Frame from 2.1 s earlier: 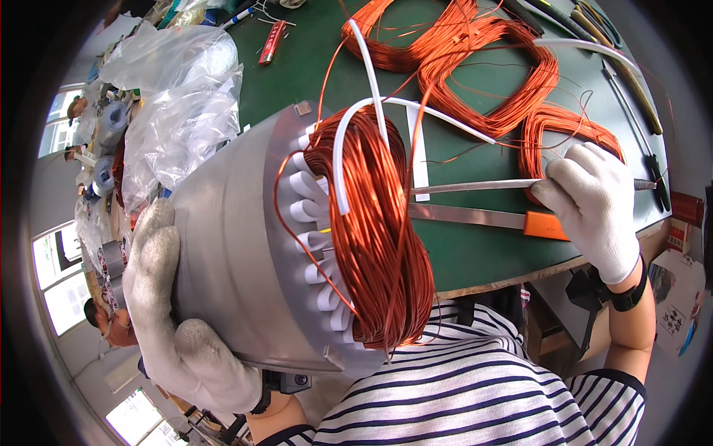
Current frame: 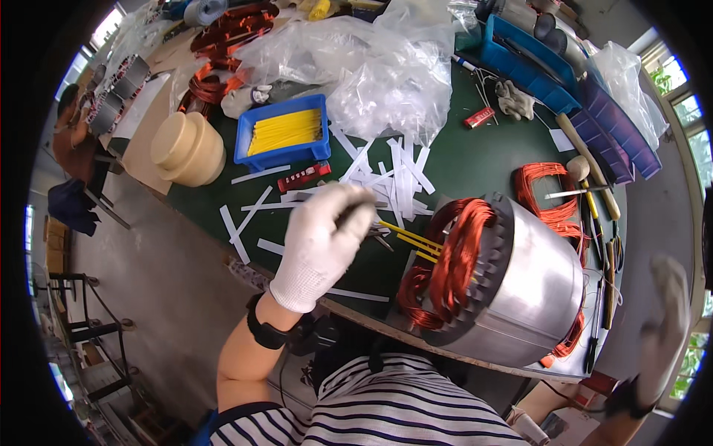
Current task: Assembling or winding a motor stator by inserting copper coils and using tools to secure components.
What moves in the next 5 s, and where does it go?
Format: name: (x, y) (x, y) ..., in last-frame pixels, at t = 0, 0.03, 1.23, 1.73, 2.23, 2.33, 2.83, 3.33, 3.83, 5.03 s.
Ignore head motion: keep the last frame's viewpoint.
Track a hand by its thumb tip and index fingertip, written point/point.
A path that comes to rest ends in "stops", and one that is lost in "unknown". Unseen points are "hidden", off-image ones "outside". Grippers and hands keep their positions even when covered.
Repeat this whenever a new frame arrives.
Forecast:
flat gray metal pushing tool: (328, 188) (328, 188) (328, 188) (328, 188) (367, 212) (375, 218) (387, 234) (411, 239) (370, 218) (402, 229)
yellow slot wedge strip: (429, 258) (429, 258) (429, 258) (429, 258) (429, 258) (429, 258) (447, 257) (467, 266) stops
yellow slot wedge strip: (420, 245) (420, 245) (446, 249) (461, 260) (441, 249) (441, 249) (441, 249) (441, 249) (434, 240) (458, 254)
yellow slot wedge strip: (412, 235) (412, 235) (442, 239) (462, 252) (444, 240) stops
left hand: (367, 208)/(367, 196) (377, 217)/(376, 206) (421, 238)/(406, 229) (445, 246)/(437, 233) (342, 206)/(347, 197) (351, 232)/(362, 219) (368, 263)/(373, 242) (391, 264)/(392, 252) (346, 239)/(351, 222) (384, 254)/(390, 240)
right hand: (650, 322)/(654, 270) (641, 341)/(649, 280) (570, 291)/(573, 238) (569, 290)/(573, 239) (571, 287)/(573, 240) (574, 289)/(576, 241) (577, 289)/(576, 243) (574, 289)/(575, 241) (578, 287)/(576, 243) (582, 287)/(577, 244)

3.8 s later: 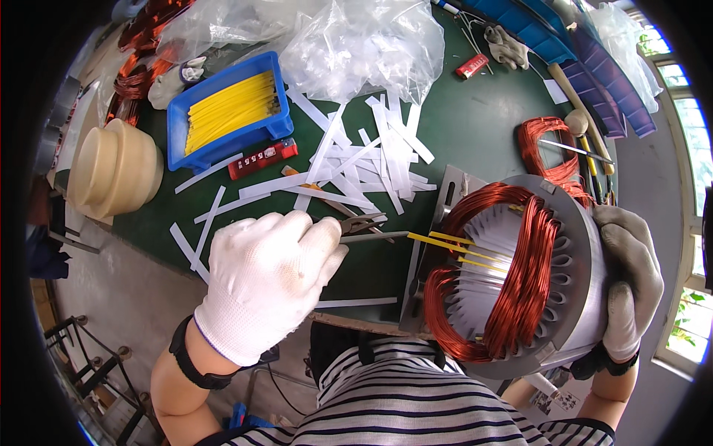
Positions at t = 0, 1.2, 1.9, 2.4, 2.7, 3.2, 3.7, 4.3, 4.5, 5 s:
flat gray metal pushing tool: (359, 237) (410, 249) (383, 234) (389, 229) (424, 231) (404, 248) (415, 243) (447, 237) (435, 244) (637, 440)
yellow slot wedge strip: (446, 245) (474, 255) (484, 257) (484, 257) (484, 257) (484, 257) (484, 257) (484, 257) (484, 257) hidden
yellow slot wedge strip: (453, 239) (453, 239) (453, 239) (454, 237) (468, 240) (471, 247) (474, 246) (486, 250) (486, 250) hidden
left hand: (324, 252)/(325, 230) (376, 261)/(380, 241) (347, 251)/(362, 224) (344, 249)/(366, 218) (374, 248)/(394, 224) (385, 257)/(385, 231) (388, 266)/(389, 235) (425, 238)/(428, 222) (403, 245)/(410, 225) (547, 411)/(584, 386)
right hand: (614, 293)/(605, 234) (615, 289)/(606, 234) (617, 291)/(606, 236) (617, 292)/(609, 237) (616, 292)/(608, 235) (618, 280)/(608, 231) (621, 281)/(608, 234) (616, 284)/(608, 232) (615, 286)/(607, 235) outside/(603, 412)

